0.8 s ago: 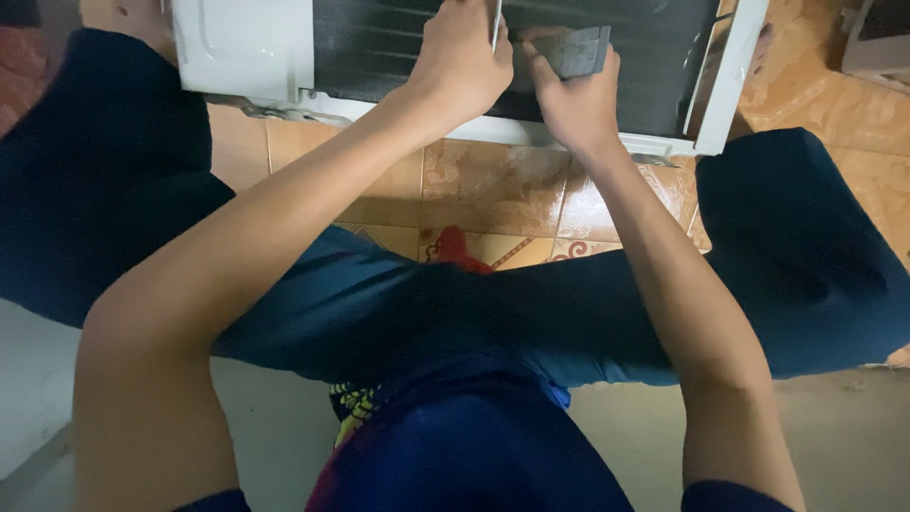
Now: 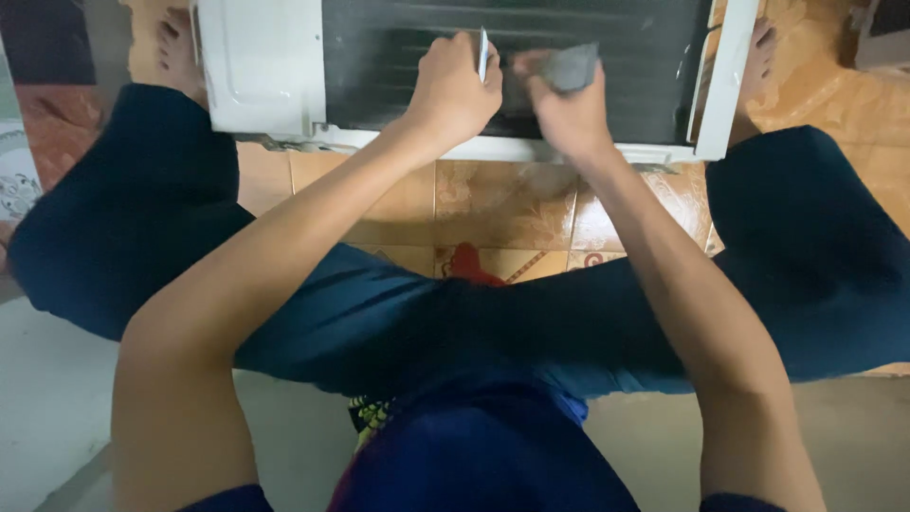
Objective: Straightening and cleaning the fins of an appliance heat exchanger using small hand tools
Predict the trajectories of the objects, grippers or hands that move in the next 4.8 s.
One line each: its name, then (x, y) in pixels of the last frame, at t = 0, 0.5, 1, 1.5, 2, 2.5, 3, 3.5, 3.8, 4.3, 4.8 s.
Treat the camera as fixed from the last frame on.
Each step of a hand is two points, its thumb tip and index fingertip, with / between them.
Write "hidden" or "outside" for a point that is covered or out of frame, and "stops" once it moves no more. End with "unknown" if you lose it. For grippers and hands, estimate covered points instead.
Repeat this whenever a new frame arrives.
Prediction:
thin silver metal blade: (483, 54) (485, 68) (492, 72) (485, 81) (486, 81) (481, 81) (482, 77) (480, 61) stops
flat grey metal scraper plate: (562, 71) (561, 81) (565, 86) (551, 80) (527, 82) (525, 86) (584, 79) (561, 92) (550, 87) (542, 81) (576, 75)
left hand: (490, 72)/(491, 78) (488, 75)/(485, 88) (491, 89)/(487, 104) (490, 90)/(489, 97) (495, 90)/(491, 102) (492, 91)/(489, 101) (487, 89)/(488, 99) (487, 74)/(487, 75) stops
right hand: (531, 79)/(520, 61) (532, 79)/(525, 67) (532, 82)/(524, 70) (523, 80)/(517, 67) (508, 86)/(495, 80) (511, 95)/(510, 86) (556, 73)/(548, 57) (526, 93)/(522, 75) (518, 89)/(516, 77) (514, 83)/(513, 75) (551, 72)/(549, 56)

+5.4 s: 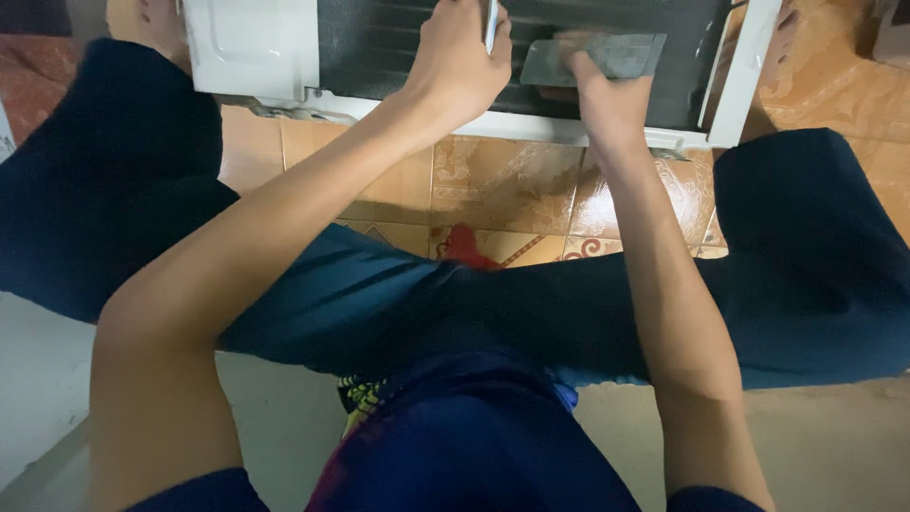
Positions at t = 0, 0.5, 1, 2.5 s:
flat grey metal scraper plate: (593, 60) (571, 76) (564, 75) (571, 64)
right hand: (575, 57)/(571, 36) (549, 80)/(533, 60) (545, 80)/(528, 63) (540, 57)/(533, 47)

